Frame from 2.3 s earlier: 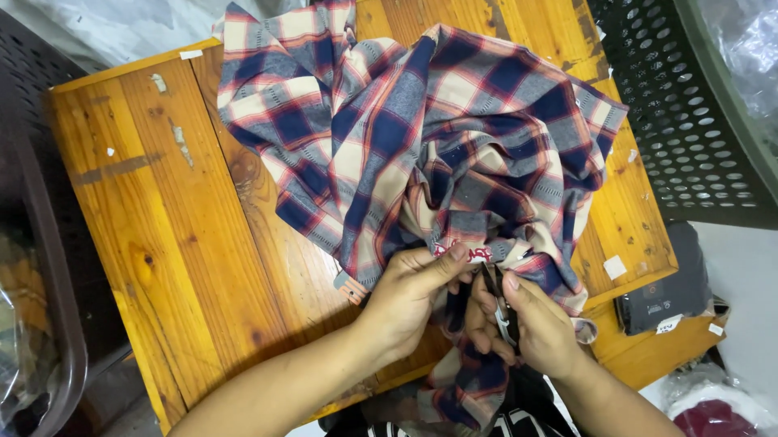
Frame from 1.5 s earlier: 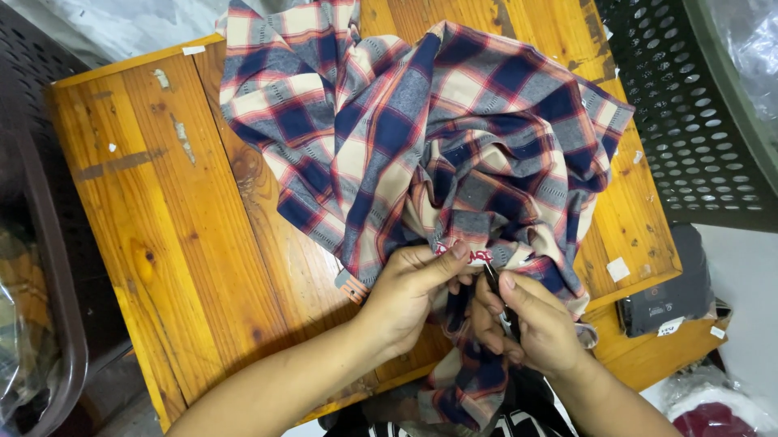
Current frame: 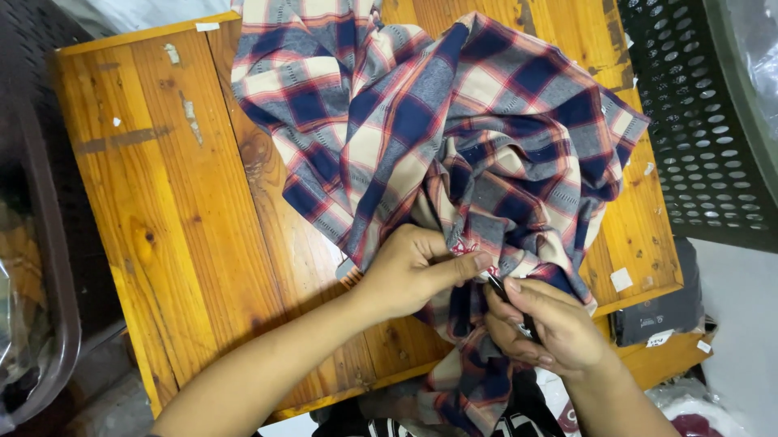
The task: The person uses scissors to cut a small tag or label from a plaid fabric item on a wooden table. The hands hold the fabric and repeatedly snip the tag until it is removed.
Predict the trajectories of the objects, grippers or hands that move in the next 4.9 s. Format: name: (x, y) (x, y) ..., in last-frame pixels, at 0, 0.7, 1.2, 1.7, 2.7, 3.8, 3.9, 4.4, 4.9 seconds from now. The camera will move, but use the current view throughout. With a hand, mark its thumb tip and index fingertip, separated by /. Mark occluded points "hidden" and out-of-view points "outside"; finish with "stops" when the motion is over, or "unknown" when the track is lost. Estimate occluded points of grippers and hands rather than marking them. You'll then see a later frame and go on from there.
left hand: (488, 261)/(448, 291) (483, 260)/(441, 290) (483, 259)/(430, 285) (486, 257)/(465, 292) (485, 258)/(467, 289) (483, 260)/(451, 291) (483, 260)/(437, 290) (482, 262)/(421, 284) (482, 263)/(431, 287)

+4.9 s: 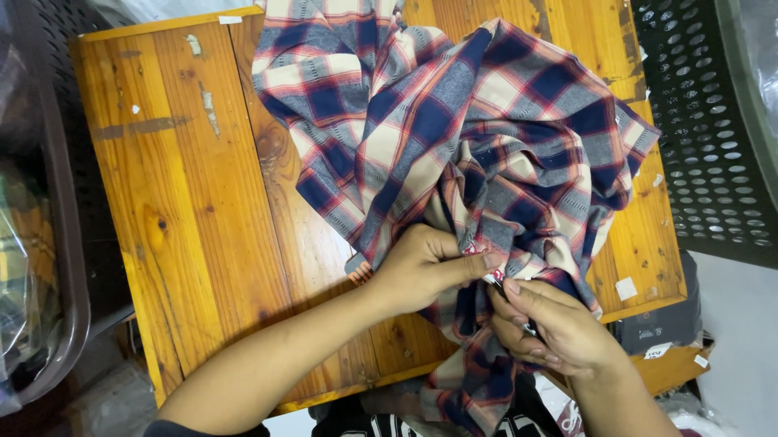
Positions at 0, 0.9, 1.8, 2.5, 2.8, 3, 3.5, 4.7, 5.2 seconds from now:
left hand: (496, 263)/(444, 284) (496, 263)/(462, 291) (496, 268)/(490, 282) (495, 268)/(488, 277) (493, 266)/(484, 280) (493, 266)/(490, 276) stops
right hand: (503, 279)/(519, 324) (509, 275)/(519, 321) (514, 269)/(520, 319) (517, 268)/(522, 317) (519, 271)/(520, 319) (520, 272)/(523, 318) (516, 271)/(524, 315) (506, 275)/(521, 317) (508, 270)/(521, 316)

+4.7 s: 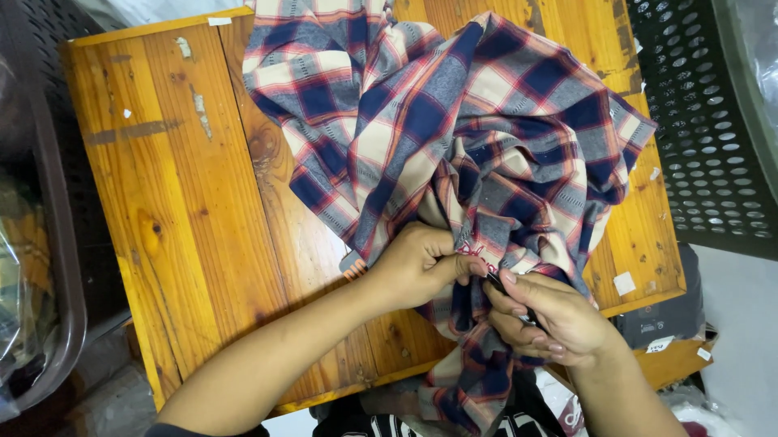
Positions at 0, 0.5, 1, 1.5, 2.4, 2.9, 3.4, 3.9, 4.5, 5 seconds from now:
black thread snips: (513, 300) (517, 299) (514, 298) (566, 304) (582, 288) (553, 303) (532, 319) (526, 298) stops
left hand: (481, 264)/(484, 270) (482, 263)/(483, 271) (483, 259)/(471, 277) (489, 252)/(479, 278) (487, 254)/(487, 268) (495, 259)/(482, 278) (495, 252)/(481, 280) (493, 253)/(483, 279) stops
right hand: (502, 272)/(517, 314) (503, 268)/(517, 313) (503, 268)/(518, 312) (501, 272)/(552, 298) (532, 261)/(570, 284) (516, 262)/(540, 295) (548, 292)/(522, 328) (530, 265)/(518, 310) (526, 265)/(521, 309) (523, 267)/(522, 310)

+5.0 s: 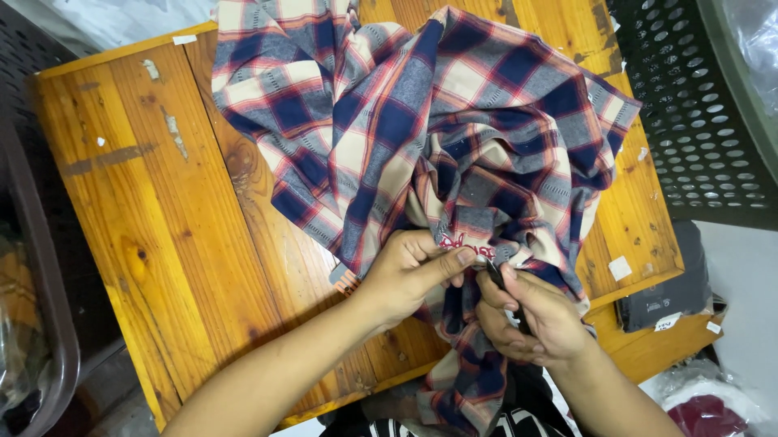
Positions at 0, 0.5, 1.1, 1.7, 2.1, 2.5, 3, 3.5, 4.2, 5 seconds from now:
black thread snips: (509, 297) (622, 285) (581, 239) (521, 251) (512, 251) (527, 254) (522, 298) (517, 295) (529, 280) (518, 279)
left hand: (470, 256)/(465, 279) (473, 258)/(467, 277) (472, 253)/(470, 278) (467, 253)/(468, 281) (466, 253)/(474, 269) (467, 255)/(473, 275) (472, 247)/(469, 283) (471, 249)/(466, 280) (480, 262)/(480, 266) (476, 267)/(472, 269)
right hand: (507, 267)/(509, 311) (565, 282)/(626, 278) (528, 221)/(568, 246) (517, 258)/(501, 228) (507, 252)/(494, 226) (518, 257)/(503, 226) (495, 275)/(491, 275) (487, 266)/(489, 260) (483, 262)/(483, 260) (489, 252)/(485, 242)

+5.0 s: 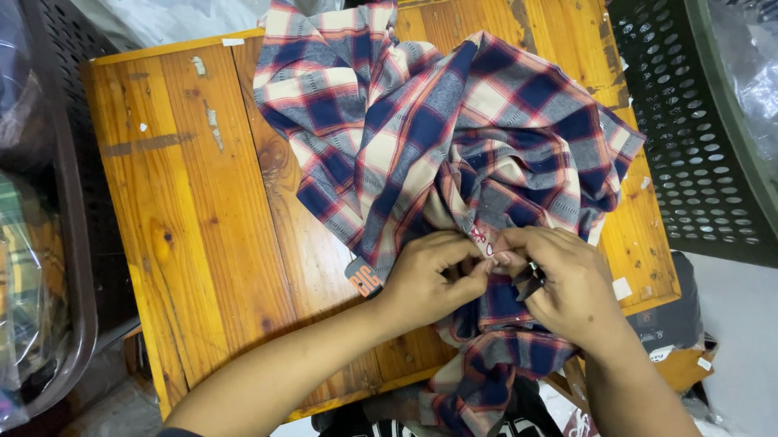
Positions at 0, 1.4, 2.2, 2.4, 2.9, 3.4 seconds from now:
black thread snips: (530, 278) (514, 250) stops
left hand: (492, 264)/(487, 266) (490, 258)/(500, 247) stops
right hand: (505, 251)/(501, 243) (514, 255)/(519, 247) (509, 250)/(514, 247) stops

